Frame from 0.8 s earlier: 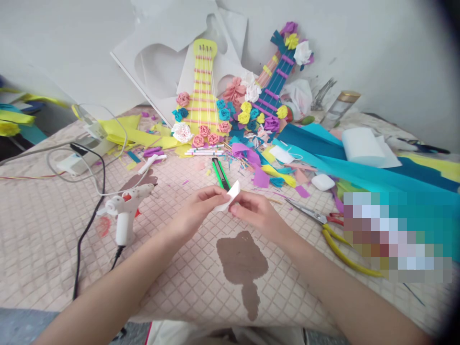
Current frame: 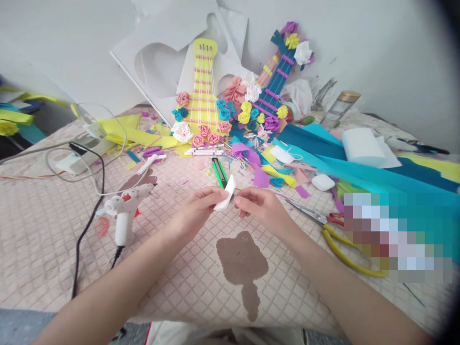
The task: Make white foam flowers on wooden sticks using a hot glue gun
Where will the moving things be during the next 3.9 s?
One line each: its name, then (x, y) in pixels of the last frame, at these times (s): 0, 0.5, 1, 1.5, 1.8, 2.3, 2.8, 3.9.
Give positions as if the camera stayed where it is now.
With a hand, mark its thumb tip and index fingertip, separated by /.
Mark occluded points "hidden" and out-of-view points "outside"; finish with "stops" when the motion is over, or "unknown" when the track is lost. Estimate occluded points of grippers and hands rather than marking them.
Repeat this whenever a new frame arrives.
white folded foam petals: (226, 194) (227, 195) (230, 196) (233, 197) (234, 197) (236, 194) (238, 190) (232, 190)

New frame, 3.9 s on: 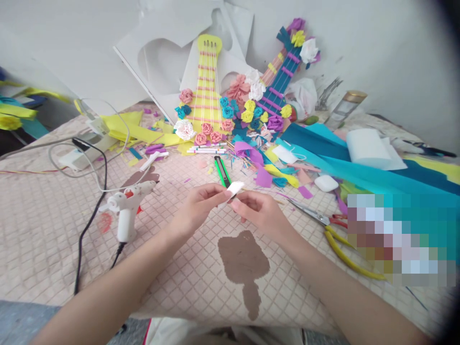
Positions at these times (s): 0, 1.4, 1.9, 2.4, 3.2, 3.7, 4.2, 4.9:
white folded foam petals: (235, 189) (227, 191) (230, 196) (232, 198) (232, 199) (230, 195) (231, 197) (232, 200)
scissors with red and yellow handles: (331, 227) (335, 239) (300, 219) (280, 213) (280, 212) (338, 225) (332, 229) (332, 229)
left hand: (232, 194)/(232, 201) (224, 194)/(221, 200) (224, 197)/(223, 202) (226, 201)/(225, 205) (226, 199)/(225, 205) (226, 198)/(226, 205) (228, 200)/(230, 208) (228, 203)/(225, 212)
right hand: (231, 204)/(230, 205) (334, 247)/(331, 234) (296, 240)/(295, 205) (280, 228)/(277, 201) (279, 225)/(279, 204) (336, 229)/(340, 219) (289, 223)/(281, 220) (235, 220)/(231, 214)

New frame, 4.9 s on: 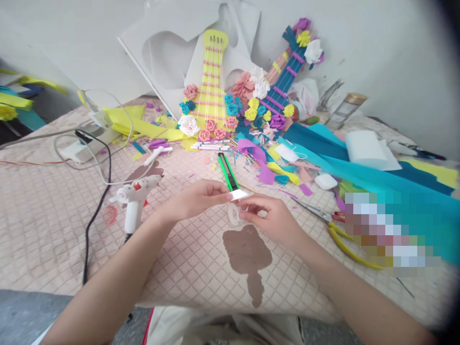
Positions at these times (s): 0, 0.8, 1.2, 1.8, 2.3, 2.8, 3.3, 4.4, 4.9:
white folded foam petals: (239, 195) (238, 198) (238, 201) (238, 204) (238, 205) (238, 206) (238, 207) (247, 201) (255, 219)
clear plastic thread spool: (234, 214) (236, 215) (236, 218) (237, 219) (236, 219) (236, 219) (237, 219) (257, 208) (261, 205)
left hand: (235, 197)/(231, 205) (235, 202)/(227, 209) (233, 203)/(226, 212) (234, 207)/(230, 215) (234, 207)/(228, 216) (233, 208)/(228, 217) (232, 210)/(227, 218) (240, 205)/(240, 212) (247, 221)/(248, 225)
right hand: (240, 214)/(236, 208) (239, 217)/(240, 216) (238, 218)/(239, 216) (239, 221)/(241, 220) (238, 221)/(238, 220) (238, 223)/(239, 227) (239, 223)/(240, 229) (262, 205)/(263, 192) (269, 208)/(265, 203)

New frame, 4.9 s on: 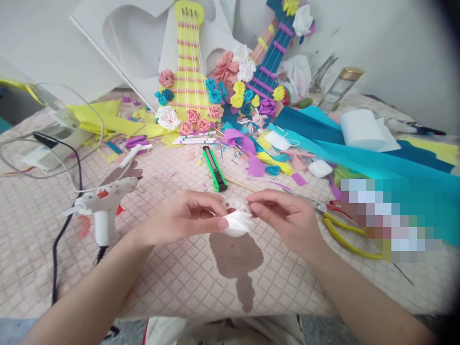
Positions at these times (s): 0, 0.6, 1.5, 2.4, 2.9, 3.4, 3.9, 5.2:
white folded foam petals: (237, 222) (235, 221) (235, 226) (233, 227) (233, 226) (234, 233) (233, 221) (187, 153)
clear plastic thread spool: (236, 211) (236, 211) (236, 217) (235, 212) (234, 210) (233, 214) (235, 203) (235, 162)
left hand: (228, 225)/(229, 229) (226, 225)/(227, 228) (228, 230)/(229, 234) (225, 228)/(228, 233) (225, 227)/(229, 232) (226, 233)/(234, 235) (223, 223)/(227, 228) (187, 162)/(189, 168)
right hand: (254, 207)/(248, 202) (251, 211)/(244, 212) (254, 215)/(249, 222) (254, 217)/(251, 215) (251, 211)/(251, 216) (250, 219)/(248, 223) (251, 214)/(240, 203) (239, 170)/(232, 168)

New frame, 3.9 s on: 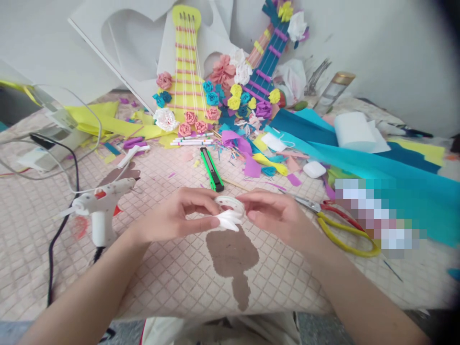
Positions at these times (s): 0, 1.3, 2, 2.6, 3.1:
white folded foam petals: (229, 220) (184, 154) (214, 173) (215, 175) (213, 180)
clear plastic thread spool: (230, 203) (232, 163) (228, 165) stops
left hand: (219, 223)/(223, 227) (184, 163)/(186, 170) (212, 180)/(215, 184) (214, 181)/(218, 182) (212, 180)/(216, 187)
right hand: (247, 214)/(236, 203) (236, 171)/(229, 169) (214, 190)/(215, 185) (218, 187)/(219, 186) (217, 188)/(216, 189)

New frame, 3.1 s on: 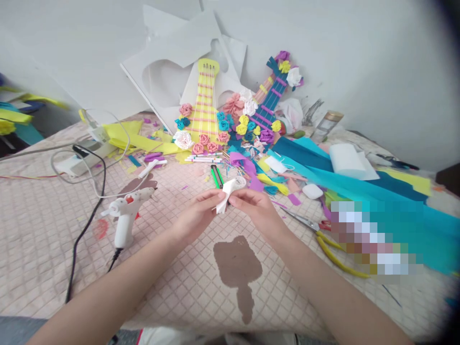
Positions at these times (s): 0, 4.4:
white folded foam petals: (226, 194) (236, 194)
left hand: (226, 193)/(228, 199) (230, 208)/(230, 196)
right hand: (230, 200)/(228, 201) (234, 206)/(235, 185)

